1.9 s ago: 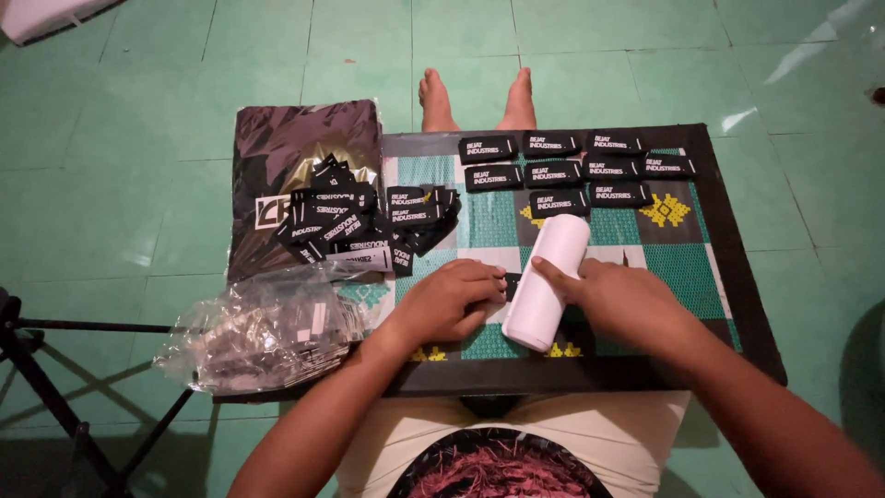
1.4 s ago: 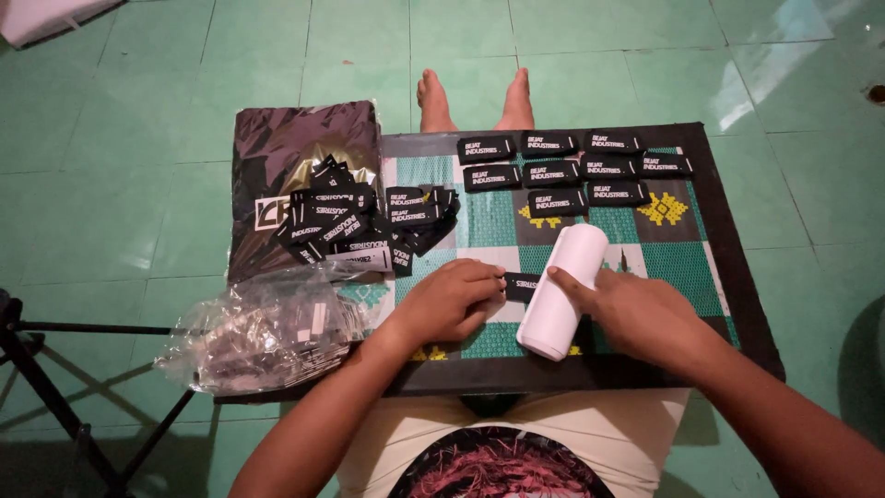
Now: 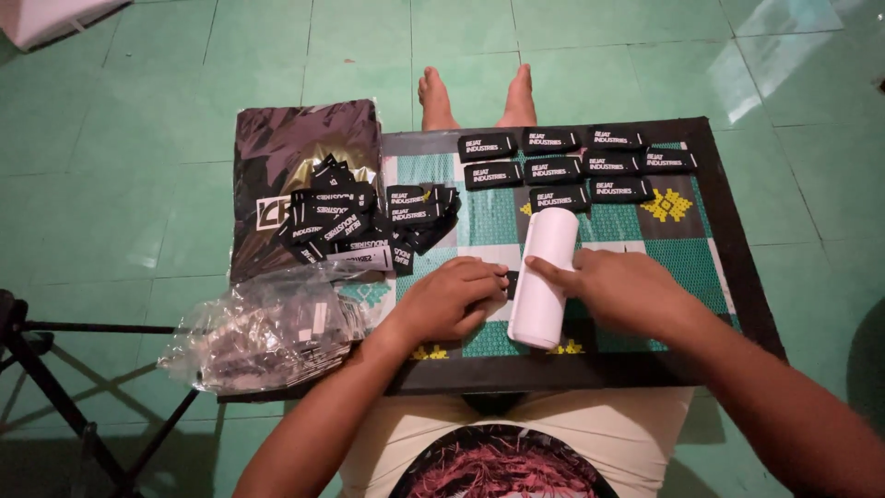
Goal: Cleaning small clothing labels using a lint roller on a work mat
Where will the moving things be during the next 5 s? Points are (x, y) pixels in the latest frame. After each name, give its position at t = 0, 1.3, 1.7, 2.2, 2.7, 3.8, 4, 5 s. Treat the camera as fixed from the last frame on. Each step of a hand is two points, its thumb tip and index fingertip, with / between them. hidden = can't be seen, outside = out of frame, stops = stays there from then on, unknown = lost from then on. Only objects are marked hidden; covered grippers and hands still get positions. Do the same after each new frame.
white lint roller: (548, 278) (593, 285) (583, 277) (556, 285) (575, 288) (646, 272) stops
left hand: (489, 308)/(496, 304) (489, 303)/(505, 293) (489, 302)/(506, 293) (490, 308)/(492, 304) (490, 308)/(492, 301) (490, 310)/(498, 301) (490, 310)/(497, 302) (506, 298)/(500, 290)
right hand: (593, 290)/(536, 261) (653, 305)/(571, 268) (660, 299)/(564, 262) (601, 295)/(538, 270) (620, 299)/(564, 277) (615, 307)/(604, 296) (555, 300)/(550, 290) (541, 297)/(540, 286)

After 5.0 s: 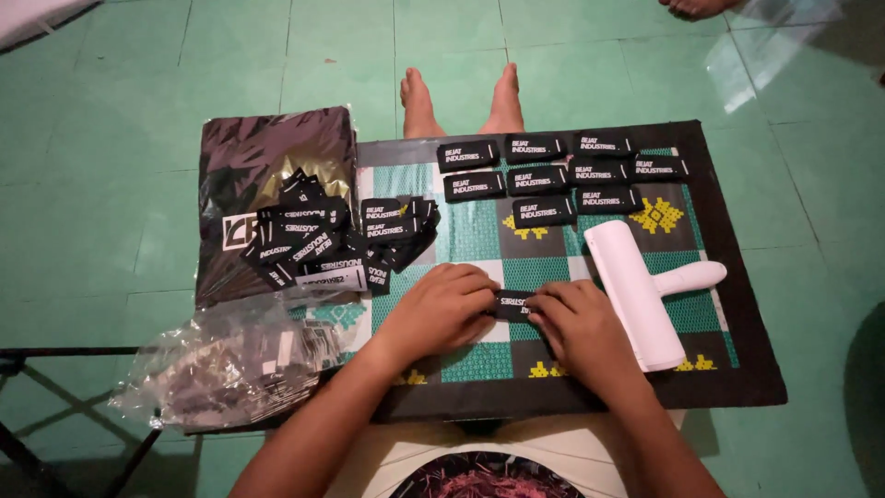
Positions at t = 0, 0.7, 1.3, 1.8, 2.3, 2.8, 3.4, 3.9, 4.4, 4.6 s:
small stack of black clothing labels: (520, 306) (519, 304) (515, 304) (513, 302) (496, 298) (497, 300) (496, 300) (485, 254) (463, 240) (464, 244)
left hand: (492, 317)/(486, 309) (498, 311)/(498, 296) (495, 316)/(485, 304) (483, 296)/(477, 289) (453, 281)/(458, 270) (458, 284)/(460, 271) (461, 284)/(463, 272) (479, 291)/(448, 236) (458, 263)/(450, 238) (446, 259)/(443, 232)
right hand: (530, 314)/(529, 302) (532, 312)/(530, 298) (531, 314)/(528, 301) (533, 304)/(530, 296) (497, 303)/(495, 284) (496, 303)/(497, 286) (495, 306)/(497, 292) (492, 235)/(497, 226) (486, 227)/(492, 218) (489, 241)/(496, 216)

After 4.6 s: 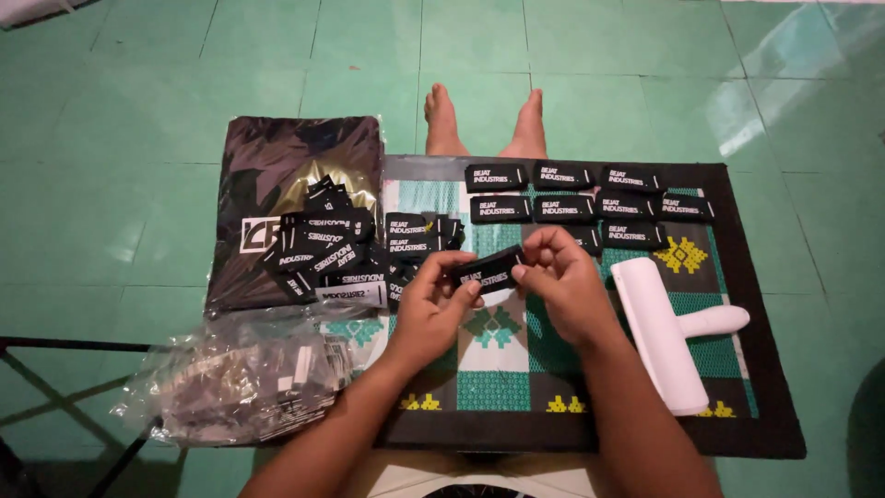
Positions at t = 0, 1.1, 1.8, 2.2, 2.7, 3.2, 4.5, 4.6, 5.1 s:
small stack of black clothing labels: (489, 273) (483, 278) (485, 282) (484, 282) (485, 284) (483, 290) (490, 280) (490, 281) (494, 274)
left hand: (472, 287)/(471, 259) (460, 279)/(466, 257) (456, 272)/(467, 259) (450, 270)/(464, 260) (459, 275)/(473, 266) (495, 307)/(477, 265) (493, 308)/(480, 280) (489, 303)/(479, 280) (485, 290)/(477, 277)
right hand: (515, 271)/(523, 246) (504, 302)/(506, 274) (501, 302)/(508, 289) (499, 312)/(507, 291) (513, 292)/(507, 274) (514, 296)/(505, 278) (527, 286)/(523, 267) stops

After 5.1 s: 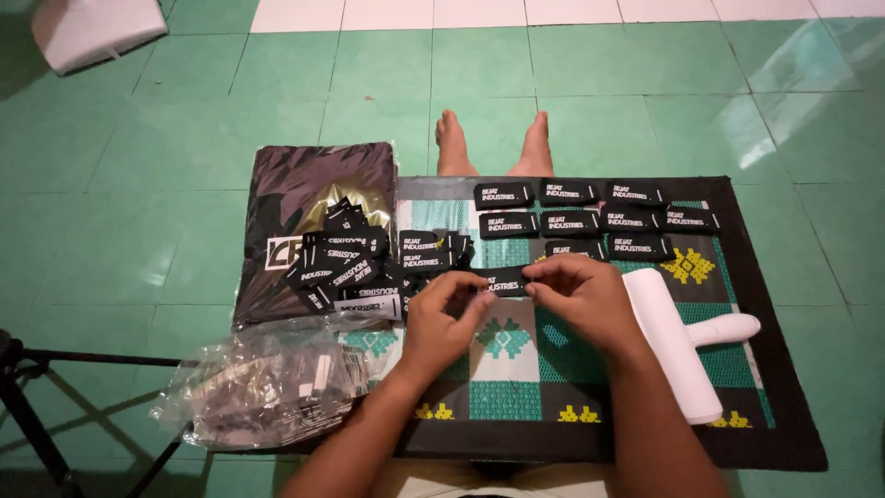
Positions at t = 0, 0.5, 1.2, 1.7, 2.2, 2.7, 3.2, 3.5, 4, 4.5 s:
small stack of black clothing labels: (501, 282) (505, 262) (509, 254) stops
left hand: (492, 296)/(485, 285) (493, 269)/(491, 259) (495, 270)/(493, 261) (495, 270)/(493, 260) (495, 273)/(493, 260) (492, 266)/(495, 259) (496, 279)/(497, 261) (495, 279)/(493, 261) (495, 277)/(493, 261) (530, 302)/(504, 253)
right hand: (534, 289)/(529, 270) (542, 263)/(532, 250) (529, 264)/(523, 253) (530, 263)/(529, 255) (531, 272)/(530, 256) (534, 272)/(534, 255) (536, 279)/(536, 261) (531, 278)/(534, 262) (531, 274)/(529, 262) (528, 275)/(527, 261)

